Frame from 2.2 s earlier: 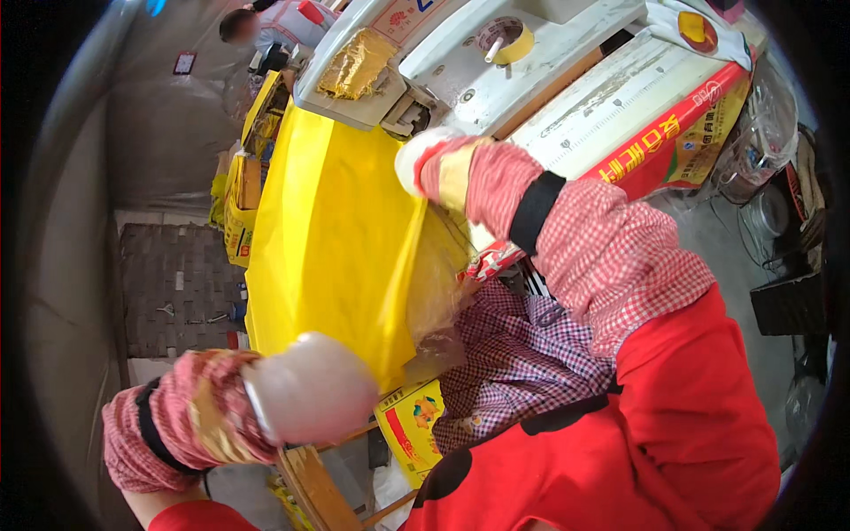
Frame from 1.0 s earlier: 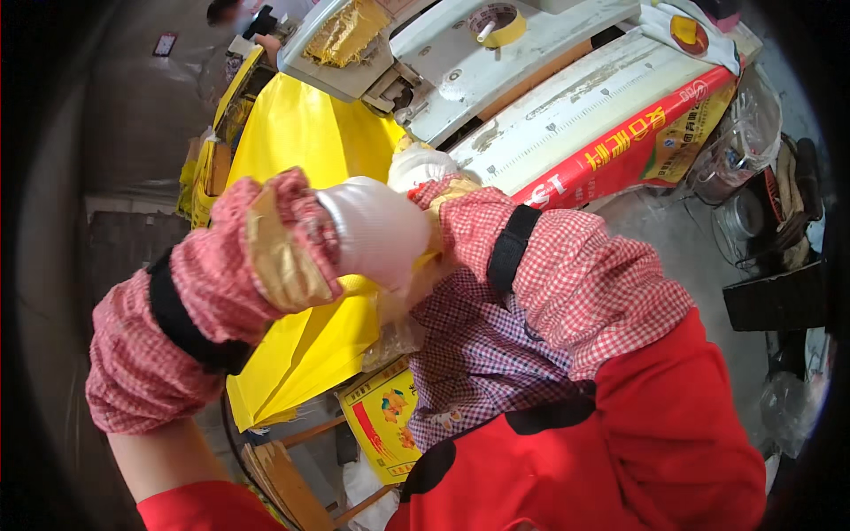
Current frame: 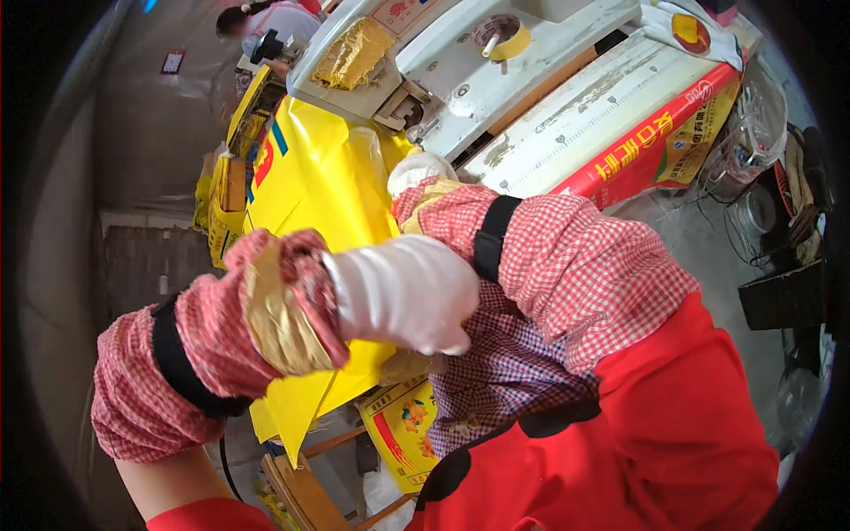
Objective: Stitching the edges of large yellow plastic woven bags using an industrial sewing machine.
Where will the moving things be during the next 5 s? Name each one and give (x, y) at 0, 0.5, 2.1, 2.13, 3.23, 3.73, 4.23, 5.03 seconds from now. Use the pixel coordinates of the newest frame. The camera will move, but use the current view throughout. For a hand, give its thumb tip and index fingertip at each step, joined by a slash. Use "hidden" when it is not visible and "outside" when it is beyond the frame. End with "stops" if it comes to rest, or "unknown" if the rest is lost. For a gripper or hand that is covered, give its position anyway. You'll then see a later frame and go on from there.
yellow woven bag with clear liner: (319, 206) (315, 220) (320, 213) (319, 214) (255, 227) (239, 330) (293, 317) (337, 426)
left hand: (464, 343)/(437, 319) (357, 351)/(350, 343) (500, 331)/(482, 327) (497, 337)/(480, 332) (158, 328)/(153, 315) (282, 388)/(313, 361) (269, 388)/(273, 373) (395, 517)/(398, 505)
right hand: (406, 218)/(405, 216) (440, 216)/(429, 220) (431, 179)/(443, 182) (434, 181)/(445, 186) (351, 232)/(351, 224) (300, 324)/(319, 326) (391, 417)/(398, 404) (363, 333)/(376, 338)

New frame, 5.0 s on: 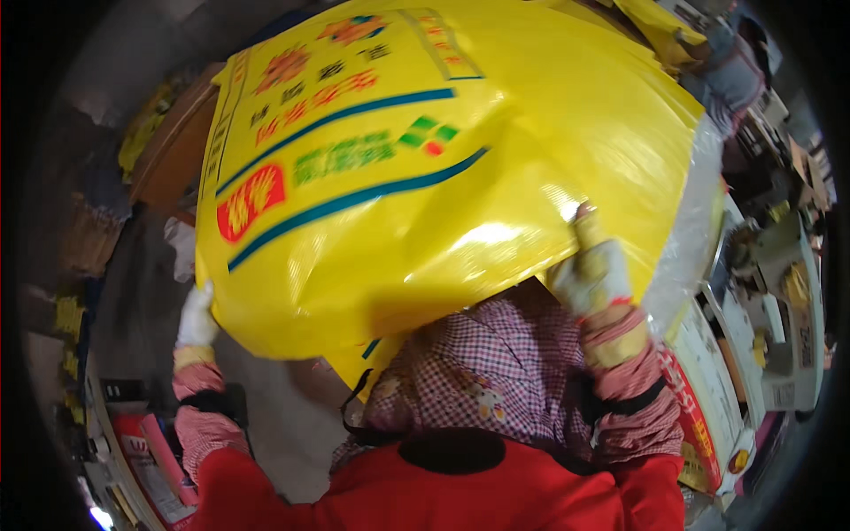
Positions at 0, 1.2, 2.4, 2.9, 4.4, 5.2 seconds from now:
yellow woven bag with clear liner: (359, 153) (311, 244) (322, 243) (328, 246) (374, 323) (374, 323)
yellow woven bag with clear liner: (618, 139) (618, 139) (618, 139) (618, 139) (618, 139) (641, 114)
left hand: (210, 284)/(227, 274) (274, 289)/(270, 295) (293, 358)/(300, 359) (293, 351)/(298, 344) (331, 219)/(327, 212) (683, 216)/(672, 211)
right hand: (585, 213)/(557, 217) (463, 239)/(455, 249) (442, 281)/(444, 279) (434, 275)/(438, 269) (665, 314)/(661, 273) (690, 298)/(693, 277)

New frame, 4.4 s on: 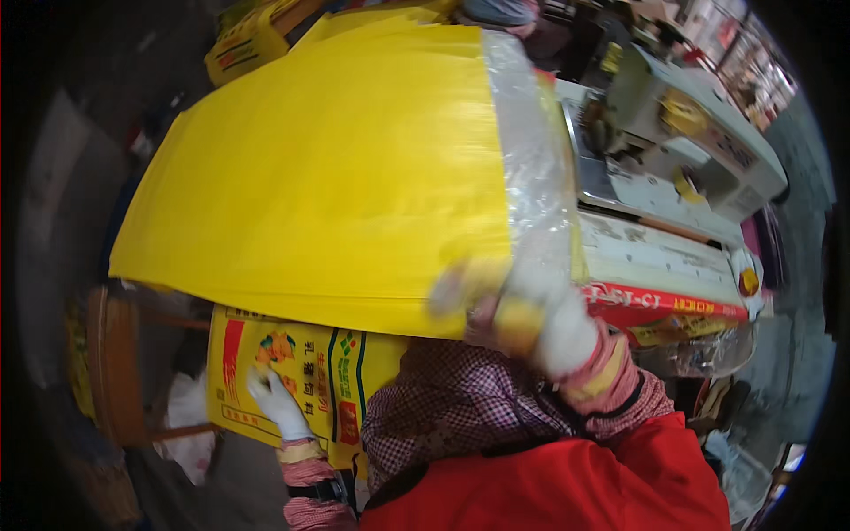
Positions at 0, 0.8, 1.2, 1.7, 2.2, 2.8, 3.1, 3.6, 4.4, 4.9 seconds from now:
yellow woven bag with clear liner: (352, 179) (448, 127) (463, 131) (471, 135) (455, 167) (432, 199) (506, 159) (470, 200) (496, 216) (560, 271)
left hand: (274, 377)/(268, 373) (508, 172)/(498, 175) (486, 153)/(477, 154) (551, 275)/(547, 253) (528, 133)/(531, 132) (503, 23)/(500, 23) outside outside outside (549, 125)/(553, 126)
right hand: (497, 316)/(471, 286) (558, 240)/(549, 219) (465, 377)/(450, 367) (471, 98)/(462, 92) (430, 140)/(417, 113) (402, 202)/(389, 179) (425, 361)/(399, 348) (638, 243)/(644, 224) (597, 221)/(579, 201) (609, 337)/(590, 335)

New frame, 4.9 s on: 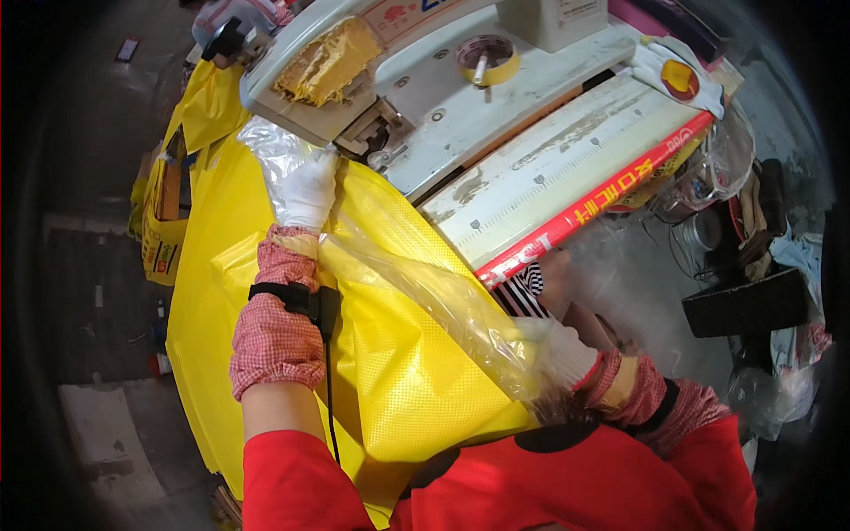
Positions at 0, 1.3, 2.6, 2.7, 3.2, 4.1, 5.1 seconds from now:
yellow woven bag with clear liner: (392, 325) (329, 281) (340, 320) (342, 321) (334, 340) (287, 215) (260, 237)
left hand: (327, 165)/(334, 159) (260, 131)/(265, 116) (464, 500)/(451, 487) (463, 499)/(451, 487) (458, 486)/(457, 478) (406, 363)/(383, 334) (262, 431)/(246, 432)
right hand: (506, 329)/(489, 335) (384, 198)/(384, 192) (392, 258)/(391, 239) (396, 279)/(398, 258) (403, 252)/(404, 231) (376, 246)/(376, 239) (375, 217)/(360, 219)

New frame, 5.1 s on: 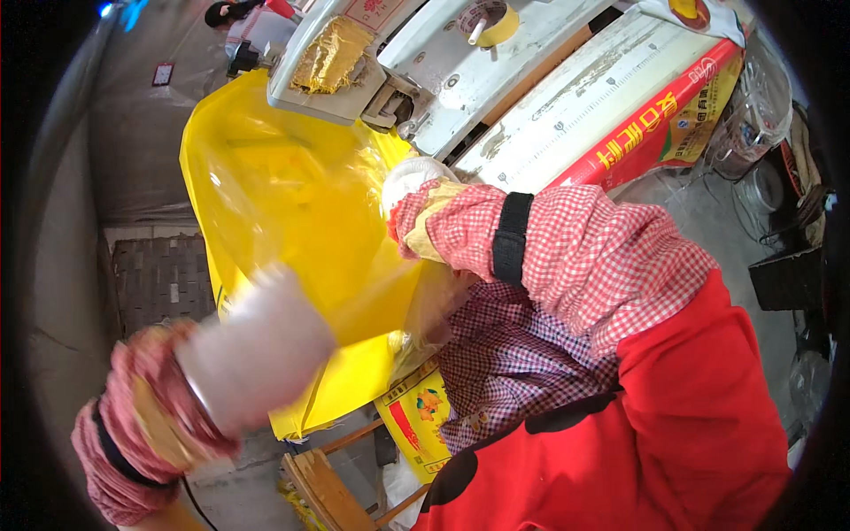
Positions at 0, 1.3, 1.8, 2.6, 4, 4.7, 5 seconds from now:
yellow woven bag with clear liner: (299, 206) (323, 215) (322, 200) (309, 217) (323, 314) (346, 386) (399, 445)
left hand: (292, 363)/(277, 362) (450, 359)/(433, 350) (398, 208)/(394, 198) (463, 252)/(440, 243) (332, 407)/(339, 384) (391, 500)/(394, 484) (499, 493)/(503, 485)
right hand: (412, 182)/(399, 185) (421, 237)/(427, 231) (447, 204)/(446, 179) (449, 182)/(451, 179) (431, 403)/(416, 386) (347, 277)/(342, 282) (423, 366)/(435, 345)

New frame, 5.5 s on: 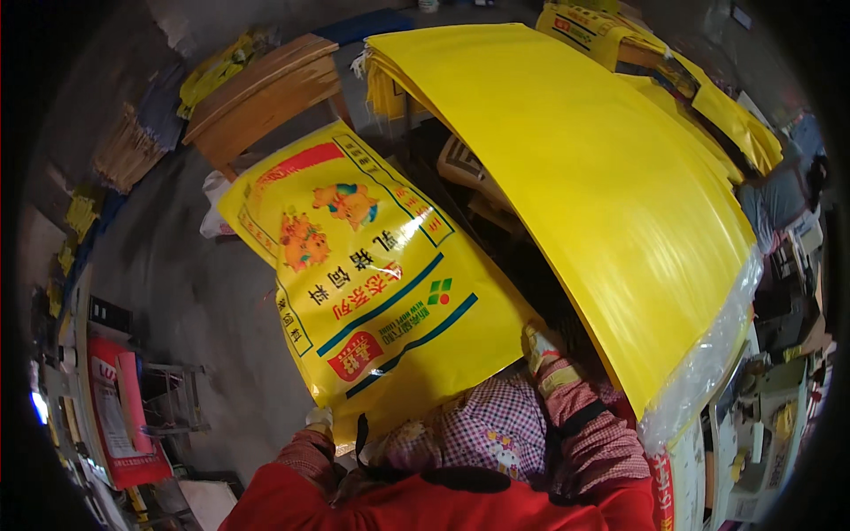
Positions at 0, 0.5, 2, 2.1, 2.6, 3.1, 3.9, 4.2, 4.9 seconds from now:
yellow woven bag with clear liner: (372, 279) (375, 279) (378, 279) (377, 278) (423, 313) (423, 313) (423, 313) hidden hidden
yellow woven bag with clear liner: (584, 179) (584, 179) (584, 179) (584, 179) (584, 179) (584, 179) (614, 217) (604, 221) (573, 221)
left hand: (327, 407)/(322, 413) (299, 374)/(299, 381) (307, 366)/(307, 369) (312, 374)/(308, 376) (437, 297)/(437, 281) (707, 366)/(703, 341) (700, 378)/(696, 362) (628, 468)/(629, 460) (733, 314)/(737, 310)
right hand: (528, 323)/(523, 328) (510, 321)/(508, 326) (494, 322)/(497, 319) (493, 324)/(497, 318) (664, 466)/(662, 428) (699, 404)/(702, 386) (654, 418)/(635, 397) (765, 303)/(735, 295) (673, 328)/(663, 311)

